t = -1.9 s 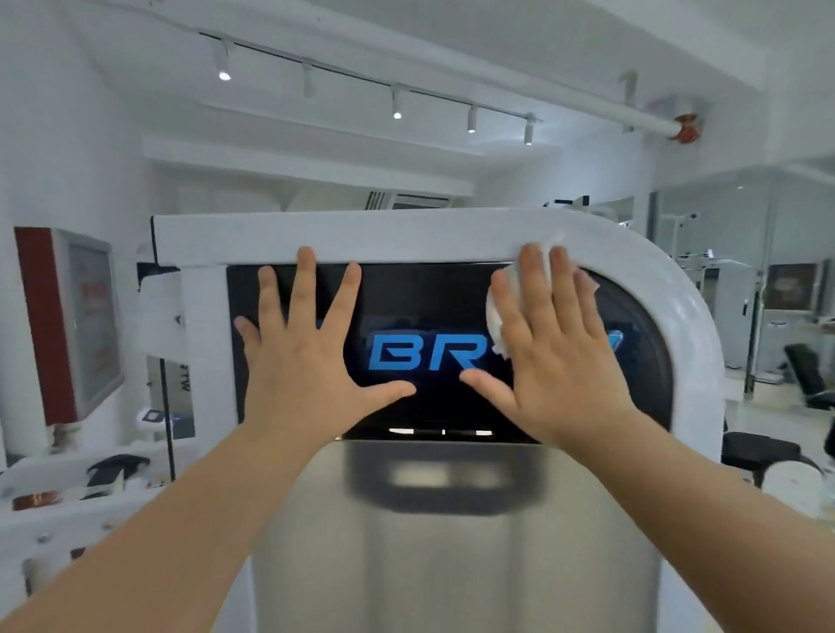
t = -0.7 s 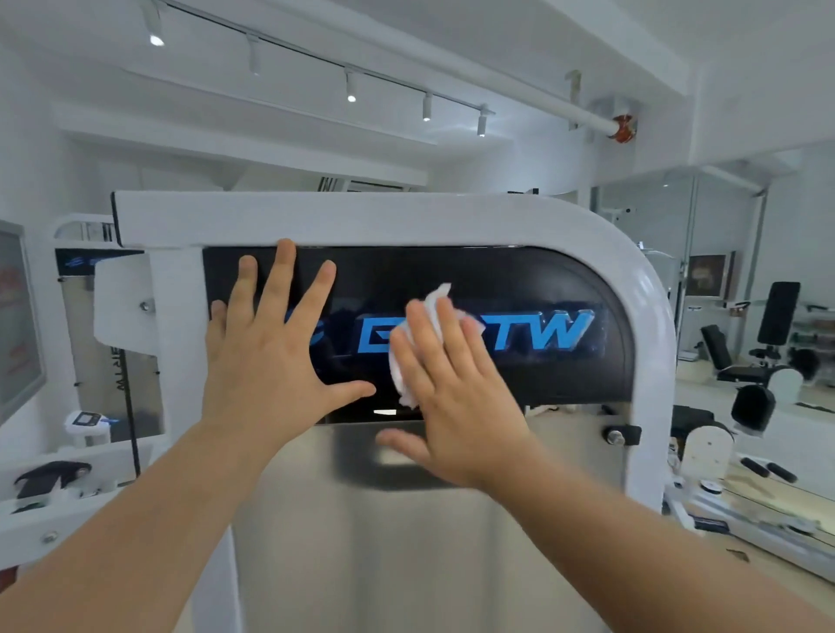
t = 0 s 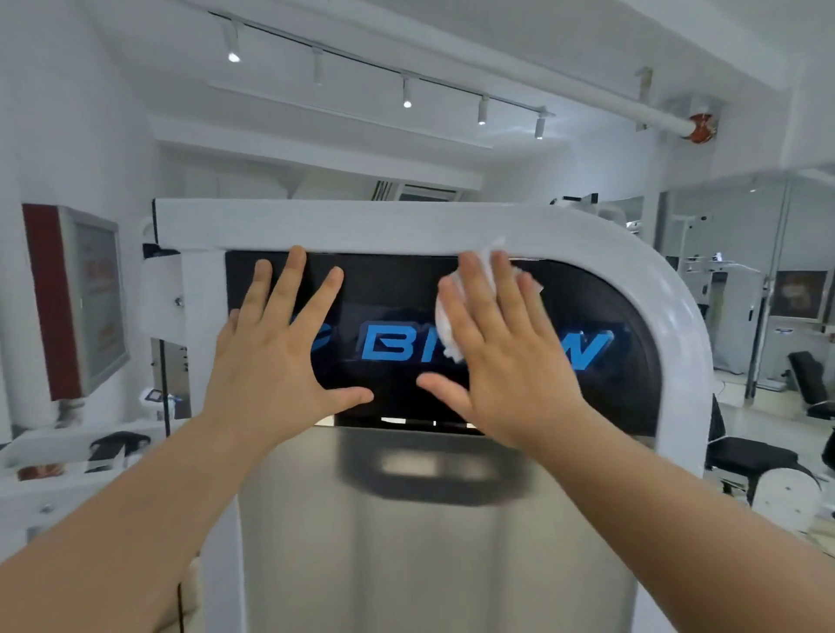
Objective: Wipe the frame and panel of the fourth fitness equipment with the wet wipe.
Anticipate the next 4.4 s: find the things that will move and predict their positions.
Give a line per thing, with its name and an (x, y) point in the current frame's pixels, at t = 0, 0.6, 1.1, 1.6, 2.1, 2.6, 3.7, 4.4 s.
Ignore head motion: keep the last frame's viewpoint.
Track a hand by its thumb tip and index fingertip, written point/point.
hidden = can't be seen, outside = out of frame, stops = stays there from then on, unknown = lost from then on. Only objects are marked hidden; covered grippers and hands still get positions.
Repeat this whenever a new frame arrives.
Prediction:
white wet wipe: (465, 298) (394, 230) (316, 243) (286, 244) (191, 211) (167, 249) (286, 375) (367, 387)
left hand: (374, 393)/(332, 262) (321, 396)/(273, 263) (253, 388)/(216, 283) (255, 378)/(224, 288) (183, 375)/(166, 310) (181, 388)/(166, 311) (197, 374)/(177, 319) (299, 442)/(260, 366)
right hand: (424, 366)/(455, 272) (348, 295)/(392, 189) (273, 276)/(333, 179) (249, 283)/(306, 197) (146, 311)/(184, 217) (130, 305)/(185, 216) (237, 448)/(286, 368) (316, 441)/(375, 365)

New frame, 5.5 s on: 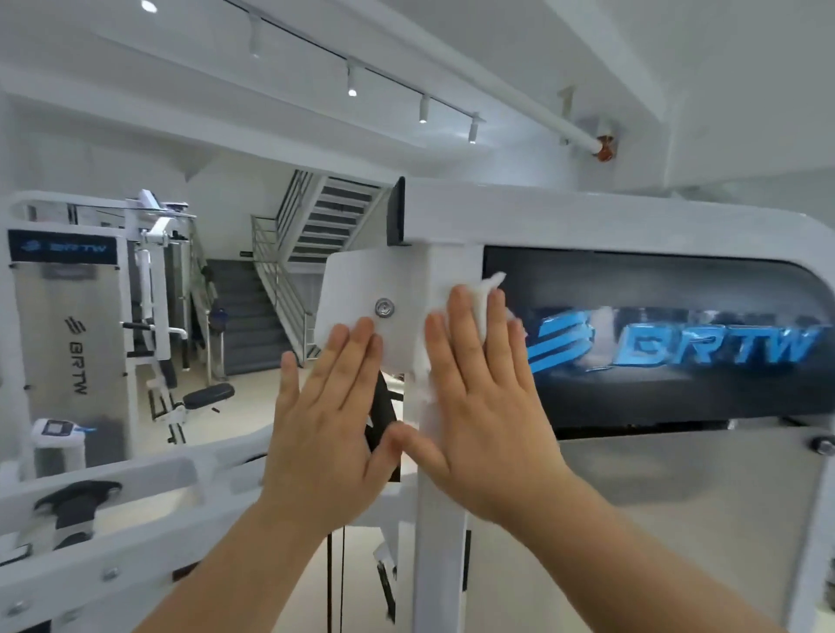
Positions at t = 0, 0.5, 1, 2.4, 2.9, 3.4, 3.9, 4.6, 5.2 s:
white wet wipe: (478, 304) (421, 267) (358, 242) (461, 303) (411, 254) (412, 379) (412, 395) (413, 419) (464, 449)
left hand: (397, 414)/(372, 337) (353, 413)/(364, 344) (318, 400)/(320, 338) (398, 531)/(413, 435) (395, 541)/(396, 454) (404, 577)/(395, 480) outside/(389, 527) outside/(382, 537) outside/(398, 584)
right hand: (388, 417)/(437, 313) (346, 378)/(393, 273) (242, 327)/(328, 249) (362, 404)/(404, 300) (419, 370)/(421, 280) (410, 506)/(420, 412) (361, 535)/(372, 409) (390, 539)/(396, 425) (396, 567)/(437, 466)

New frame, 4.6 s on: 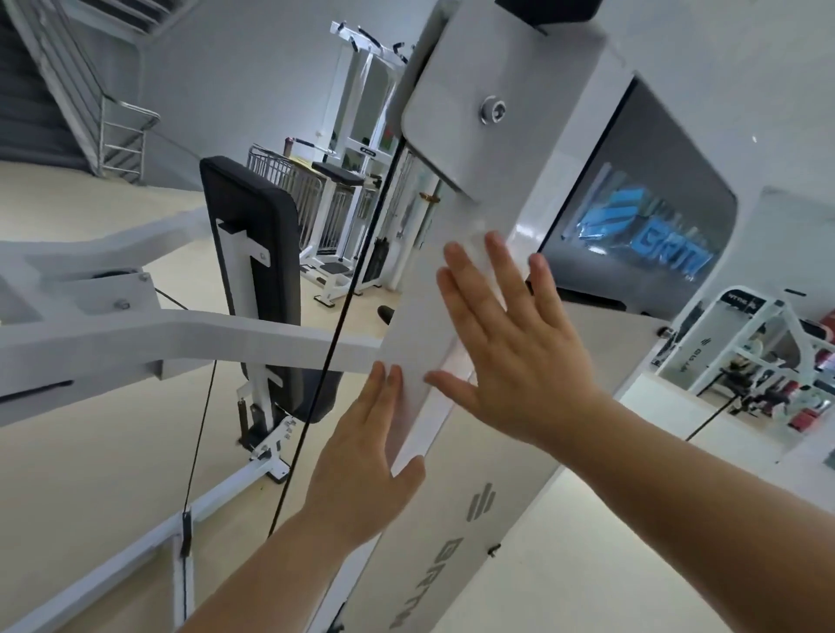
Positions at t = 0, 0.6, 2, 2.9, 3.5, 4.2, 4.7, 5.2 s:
white wet wipe: (478, 256) (506, 295) (462, 379) hidden hidden hidden (402, 508) (408, 499)
left hand: (421, 450)/(389, 367) (415, 496)/(395, 406) (381, 520)/(359, 472) (357, 548)/(342, 507) (336, 609)/(307, 583) (338, 607)/(288, 602) (328, 594)/(297, 594) (323, 584)/(298, 587)
right hand: (426, 366)/(451, 259) (415, 391)/(479, 307) (398, 446)/(440, 368) (347, 520)/(364, 408) (317, 585)/(339, 471) (315, 623)/(315, 521) (328, 551)/(386, 500) (327, 544)/(386, 492)

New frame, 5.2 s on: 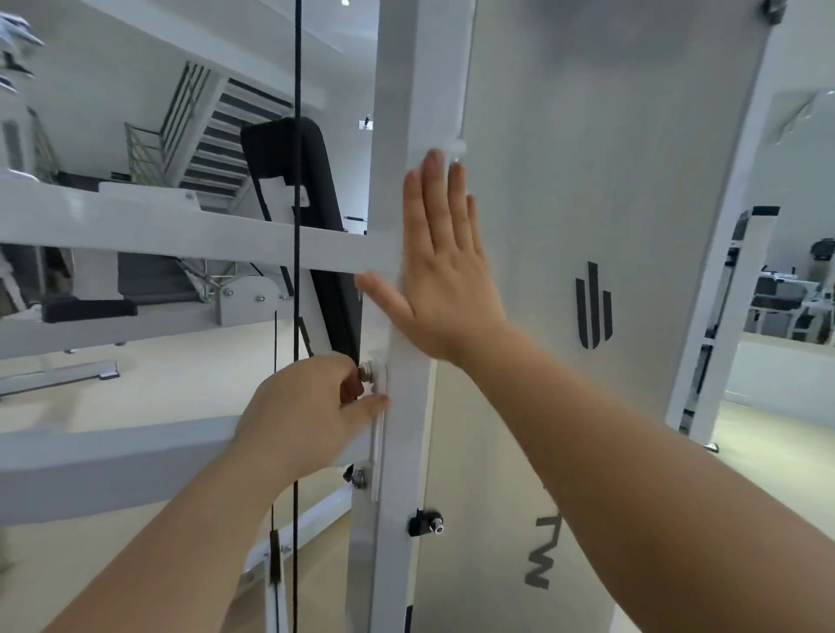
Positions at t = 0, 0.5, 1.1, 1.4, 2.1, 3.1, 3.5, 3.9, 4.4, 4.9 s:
white wet wipe: (450, 155) (427, 280) (436, 272) (426, 368) (435, 308) (340, 510) (345, 473) (341, 491) (365, 504) (390, 518)
left hand: (383, 387)/(351, 399) (384, 394)/(355, 402) (372, 397)/(360, 403) (375, 396)/(359, 399) (317, 437)/(310, 417) (397, 617)/(362, 540) outside/(361, 571) outside/(346, 615) outside outside/(356, 594)
right hand: (361, 267)/(423, 174) (369, 388)/(404, 292) (361, 383)/(411, 292) (351, 476)/(398, 383) (349, 406)/(412, 321) (379, 622)/(353, 529) (332, 600)/(339, 496) (350, 620)/(337, 514) outside/(331, 555) (363, 620)/(369, 534)

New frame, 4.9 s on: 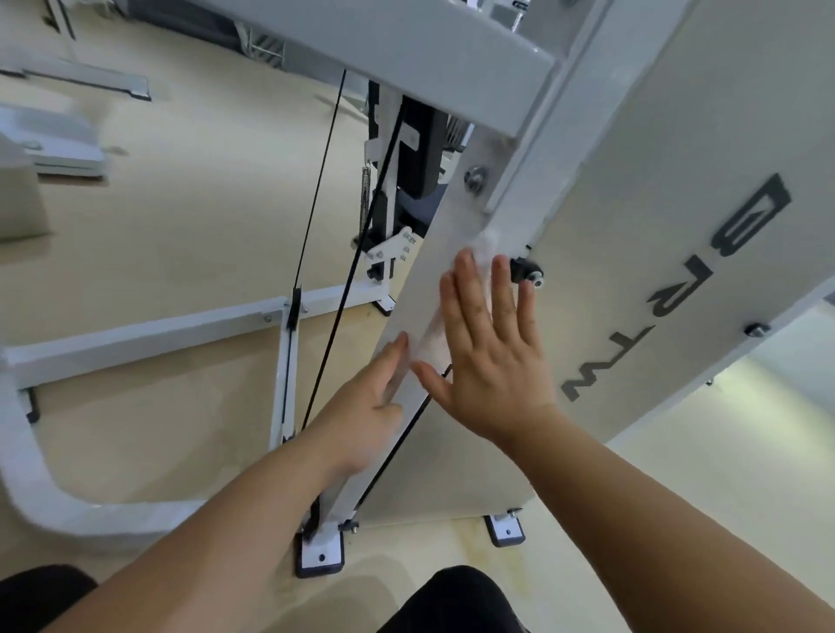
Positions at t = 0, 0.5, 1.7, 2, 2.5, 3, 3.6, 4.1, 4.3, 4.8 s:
white wet wipe: (481, 256) (480, 294) (448, 296) (419, 273) (411, 246) (383, 325) hidden hidden hidden (314, 489)
left hand: (391, 407)/(403, 330) (380, 422)/(410, 332) (372, 420)/(382, 383) (379, 426)/(396, 398) (374, 453)/(371, 393) (354, 489)/(356, 423) (328, 530)/(339, 459) (245, 547)/(283, 499) (249, 540)/(282, 495) (255, 545)/(267, 527)
right hand: (414, 346)/(455, 261) (404, 369)/(459, 301) (401, 390)/(419, 319) (406, 378)/(406, 298) (380, 371)/(412, 279) (371, 437)/(374, 348) (354, 503)/(339, 440) (335, 534)/(315, 486) (336, 514)/(314, 471) (358, 535)/(316, 514)

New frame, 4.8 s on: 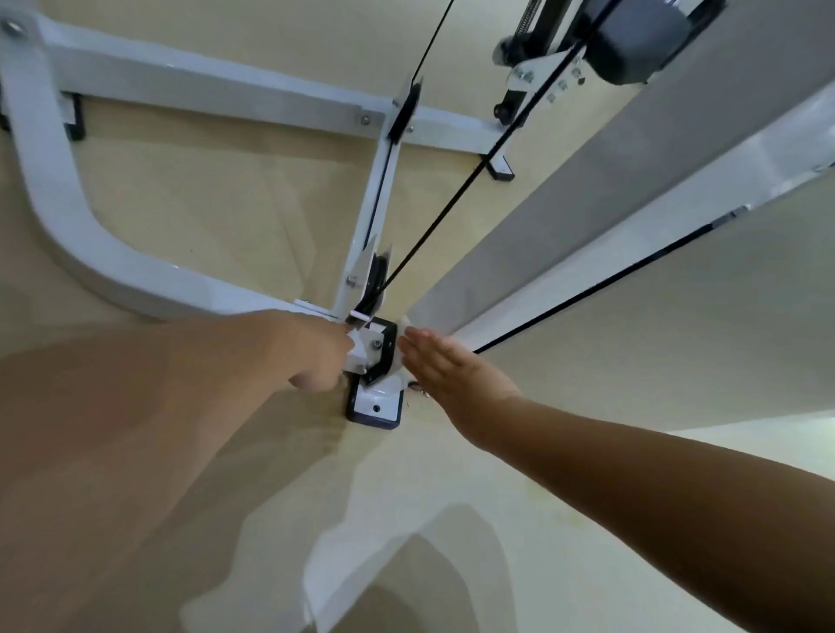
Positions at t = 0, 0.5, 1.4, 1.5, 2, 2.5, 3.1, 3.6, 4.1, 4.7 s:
white wet wipe: (403, 326) (416, 404) (416, 419) (410, 417) (429, 369) (469, 332) (497, 316) (762, 107) outside hidden
left hand: (319, 365)/(333, 352) (366, 407)/(382, 382) (403, 432)/(407, 421) (392, 420)/(398, 410) (391, 382)/(422, 332) (421, 344)/(455, 318) (452, 315)/(491, 301) (666, 189)/(735, 114) outside unknown
right hand: (445, 401)/(401, 357) (430, 415)/(410, 385) (407, 431)/(413, 420) (403, 427)/(413, 422) (423, 374)/(426, 361) (471, 334)/(481, 336) (502, 334)/(495, 322) (814, 135)/(777, 120) unknown

